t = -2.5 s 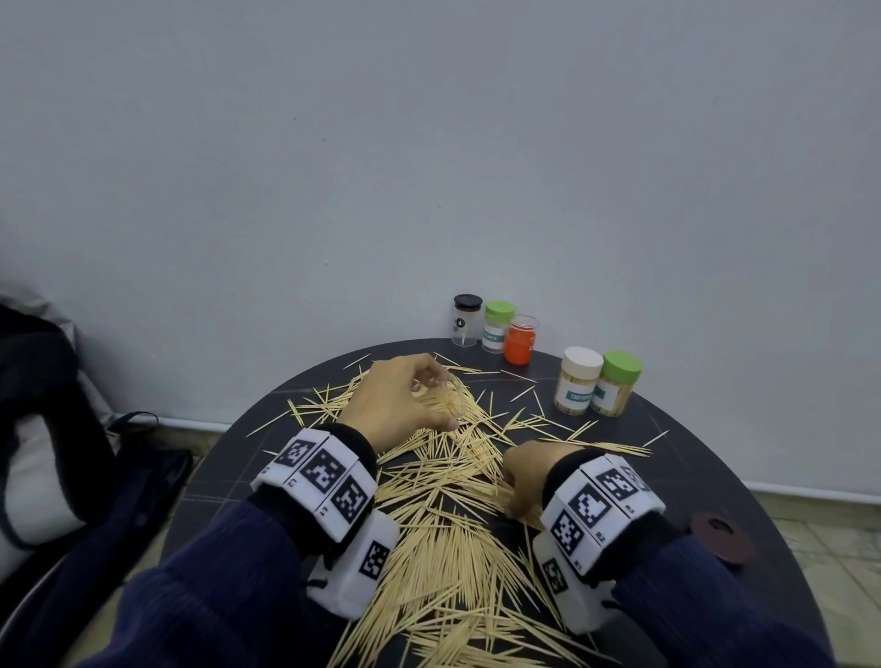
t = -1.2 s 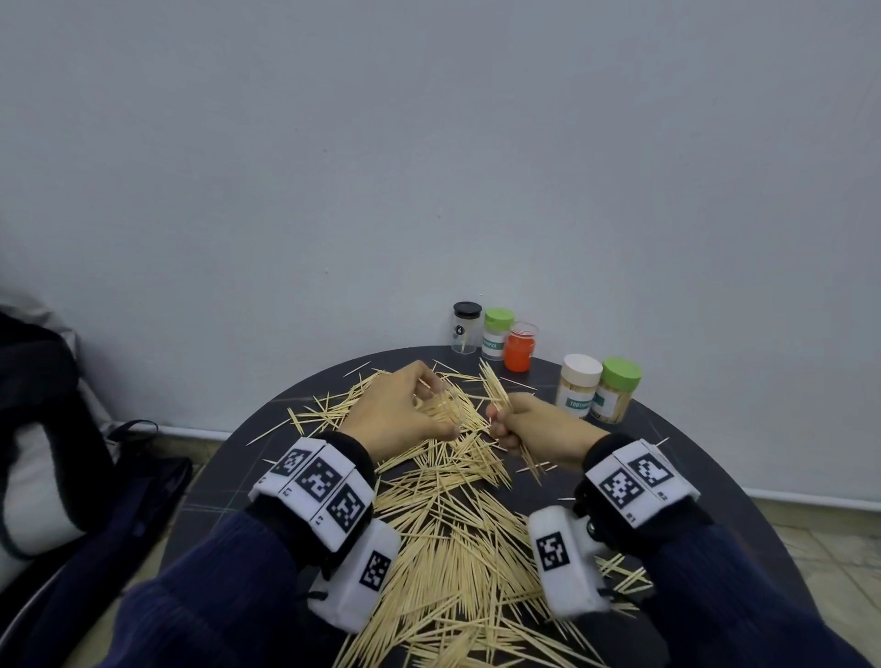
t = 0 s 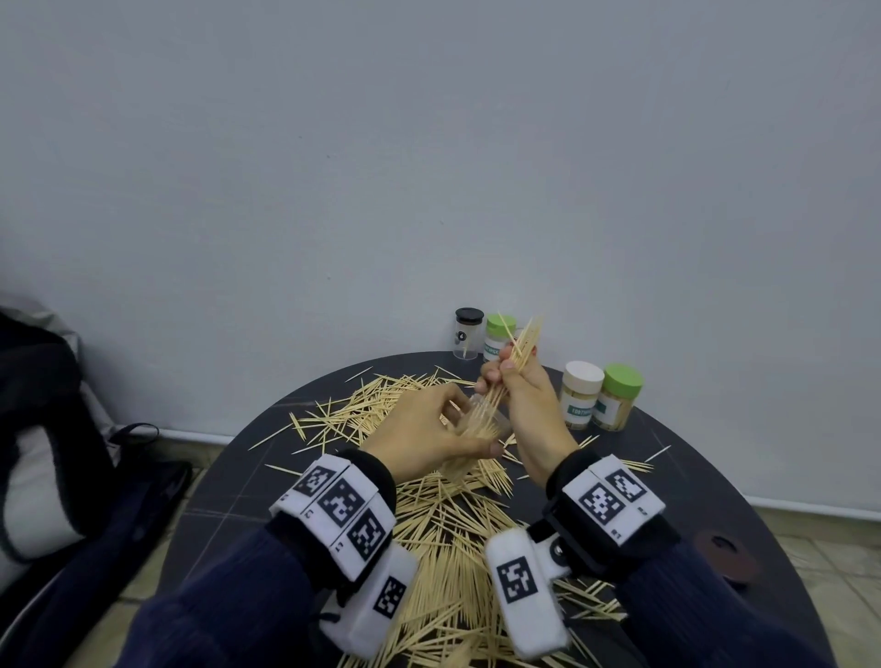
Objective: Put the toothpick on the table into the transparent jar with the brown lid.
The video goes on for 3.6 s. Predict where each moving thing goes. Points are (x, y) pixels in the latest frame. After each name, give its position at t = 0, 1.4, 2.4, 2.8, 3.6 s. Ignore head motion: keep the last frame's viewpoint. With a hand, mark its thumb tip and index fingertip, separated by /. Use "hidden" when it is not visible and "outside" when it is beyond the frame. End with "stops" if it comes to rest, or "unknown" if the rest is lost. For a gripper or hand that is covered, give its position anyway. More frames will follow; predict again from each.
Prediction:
transparent open jar: (471, 435) (465, 412) (449, 393) (446, 401) (447, 406)
bunch of toothpicks: (507, 373) (487, 402) (453, 395) hidden hidden
left hand: (506, 444)/(481, 404) (500, 428)/(480, 387) (477, 419)/(464, 369) (470, 433)/(472, 380) (460, 438)/(461, 385)
right hand: (503, 355)/(492, 348) (536, 340)/(473, 345) (471, 375)/(454, 366) (451, 390)/(444, 386) (478, 397)/(466, 375)

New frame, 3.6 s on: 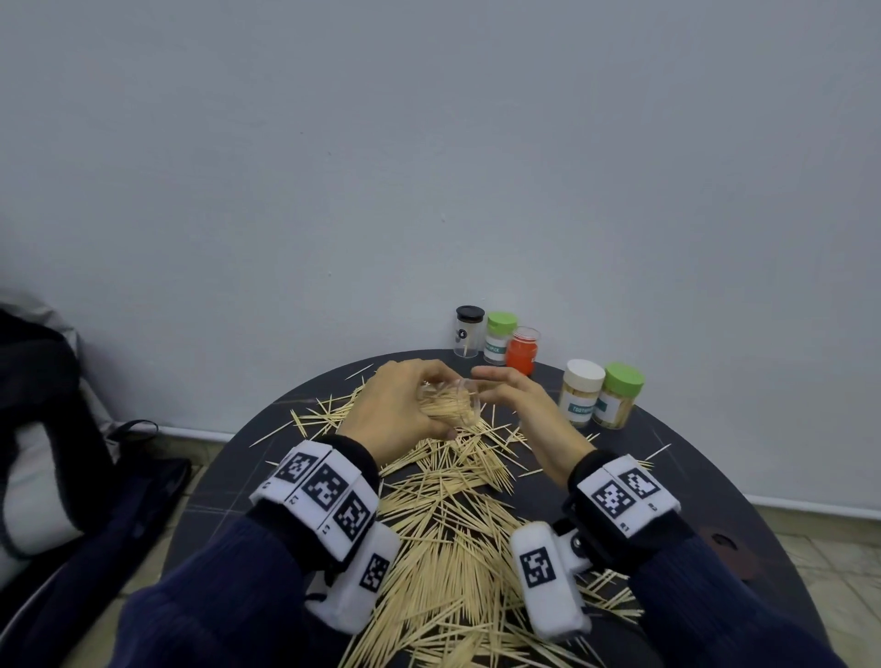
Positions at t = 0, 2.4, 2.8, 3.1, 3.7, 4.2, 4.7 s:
transparent open jar: (449, 404) (453, 393) (454, 397) (452, 397) (450, 383) (444, 387) (458, 421)
bunch of toothpicks: hidden hidden hidden (495, 506) (493, 447) (499, 410) (526, 343)
left hand: (462, 435)/(463, 382) (466, 422)/(462, 368) (467, 425)/(462, 371) (464, 427)/(461, 370) (469, 409)/(456, 360) (463, 409)/(448, 361) (486, 439)/(467, 407)
right hand: (480, 395)/(467, 373) (448, 475)/(456, 469) (460, 478)/(483, 492) (470, 477)/(479, 491) (483, 447)/(481, 465) (485, 406)/(484, 418) (517, 329)/(510, 335)

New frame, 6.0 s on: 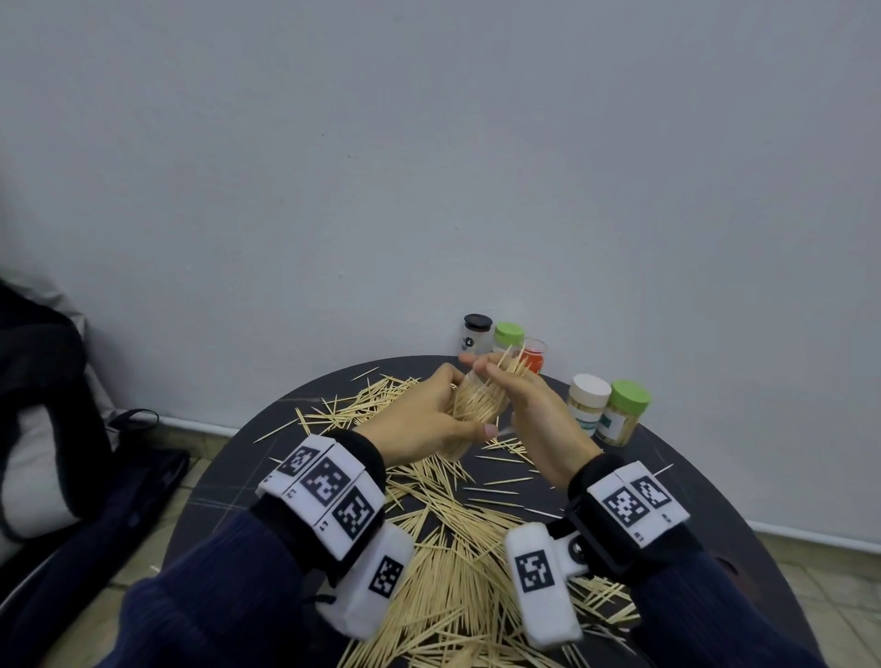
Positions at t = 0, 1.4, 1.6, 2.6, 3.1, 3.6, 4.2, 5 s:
transparent open jar: (472, 409) (467, 409) (462, 415) (424, 419) (431, 424) (434, 422) (441, 427) (469, 445)
bunch of toothpicks: (493, 383) (472, 401) hidden hidden hidden hidden hidden hidden
bunch of toothpicks: hidden hidden hidden (509, 562) (508, 545) (496, 479) (508, 465) (515, 382)
left hand: (498, 422)/(480, 389) (492, 429)/(474, 389) (491, 438)/(475, 395) (447, 444)/(433, 394) (451, 449)/(439, 399) (456, 446)/(440, 398) (463, 448)/(448, 402) (506, 477)/(485, 440)
right hand: (482, 364)/(468, 371) (491, 368)/(458, 374) (470, 389)/(450, 384) (473, 545)/(496, 516) (485, 503)/(484, 483) (497, 477)/(495, 462) (489, 432)/(471, 440) (509, 364)/(503, 359)

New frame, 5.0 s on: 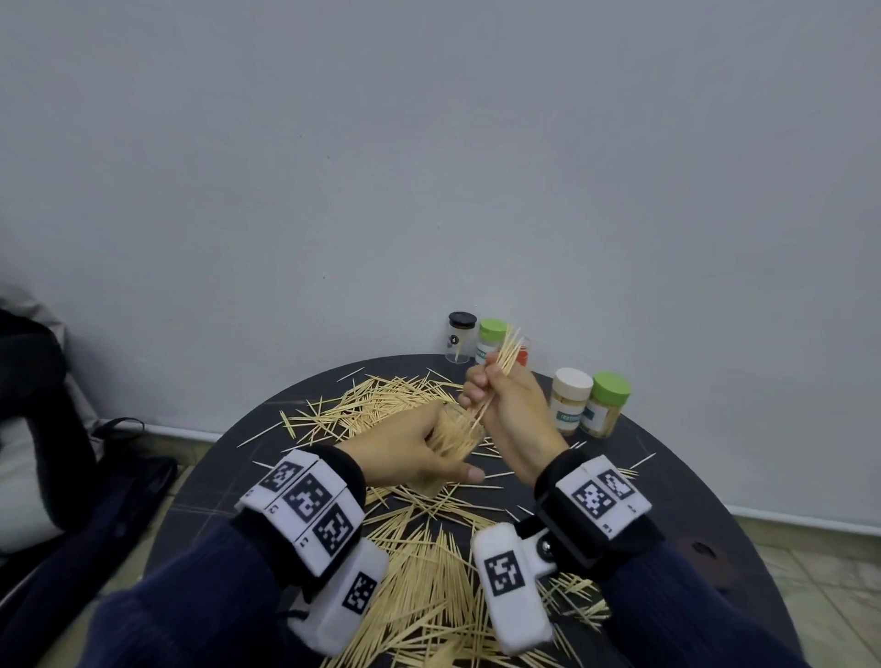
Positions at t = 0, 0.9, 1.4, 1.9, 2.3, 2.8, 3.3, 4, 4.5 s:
transparent open jar: (450, 441) (450, 431) (449, 432) (441, 422) (438, 421) (433, 422) (416, 418) (373, 417) (380, 418)
bunch of toothpicks: (494, 377) (473, 391) (465, 406) (457, 392) (449, 398) hidden hidden hidden hidden
bunch of toothpicks: hidden hidden hidden hidden hidden hidden (424, 579) (402, 586) (415, 569)
left hand: (487, 471)/(467, 435) (490, 437)/(479, 418) (490, 439)/(480, 424) (483, 428)/(476, 407) (480, 430)/(472, 402) (471, 437)/(468, 391) (441, 449)/(431, 403) (400, 450)/(392, 399) (406, 455)/(395, 406)
right hand: (488, 360)/(481, 355) (472, 353)/(462, 352) (475, 350)/(454, 352) (480, 350)/(449, 370) (462, 351)/(425, 374) (444, 384)/(419, 379) (441, 434)/(443, 423) (445, 605)/(364, 555) (420, 575)/(402, 549)

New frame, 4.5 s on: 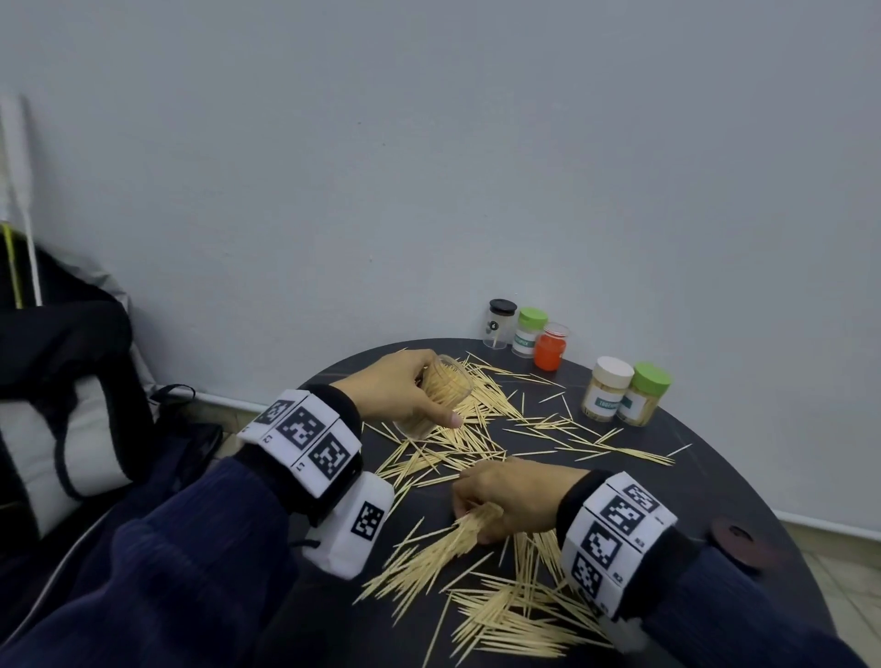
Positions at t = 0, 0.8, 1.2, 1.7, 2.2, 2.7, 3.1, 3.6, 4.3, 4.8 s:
transparent open jar: (439, 390) (453, 384) (466, 387) (483, 386) (501, 415) (497, 401) (498, 405) (499, 400) (483, 378) (482, 377)
bunch of toothpicks: (468, 528) (498, 451) (502, 446) (543, 362) (533, 348) (515, 355) (516, 375) (514, 374) hidden hidden
left hand: (464, 424)/(451, 380) (479, 410)/(466, 368) (495, 413)/(479, 374) (512, 403)/(500, 377) (521, 435)/(519, 388) (522, 411)/(512, 376) (527, 418)/(520, 376) (525, 403)/(516, 376) (511, 375)/(493, 355) (509, 383)/(494, 355)
right hand: (473, 534)/(454, 511) (491, 452)/(487, 443) (494, 440)/(489, 436) (529, 357)/(518, 354) (525, 325)/(513, 319) (509, 342)/(488, 336) (526, 330)/(507, 332) (524, 337)/(491, 347) (522, 337)/(485, 326) (511, 347)/(485, 342)

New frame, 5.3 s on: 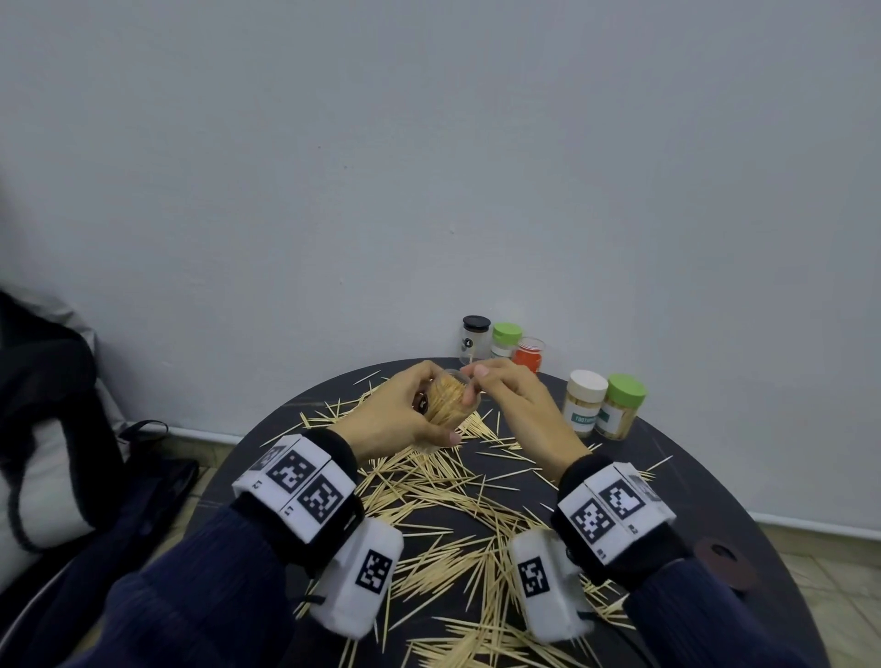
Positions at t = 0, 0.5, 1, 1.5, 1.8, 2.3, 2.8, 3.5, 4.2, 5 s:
transparent open jar: (445, 405) (449, 413) (448, 416) (446, 417) (446, 419) (448, 422) (453, 423) (476, 421) (474, 420) (476, 427)
bunch of toothpicks: hidden hidden hidden hidden hidden (538, 591) (538, 591) (532, 591) (525, 564) (558, 372)
left hand: (463, 442)/(457, 390) (457, 453)/(463, 398) (455, 461)/(463, 405) (453, 458)/(458, 404) (452, 459)/(461, 402) (456, 465)/(461, 406) (464, 466)/(468, 407) (484, 463)/(486, 405) stops
right hand: (473, 365)/(463, 407) (466, 362)/(447, 401) (457, 372)/(439, 418) (464, 368)/(448, 421) (491, 360)/(471, 396) (487, 576)/(553, 514) (489, 562)/(508, 509) (484, 568)/(509, 511) (498, 524)/(493, 511) (552, 356)/(545, 345)

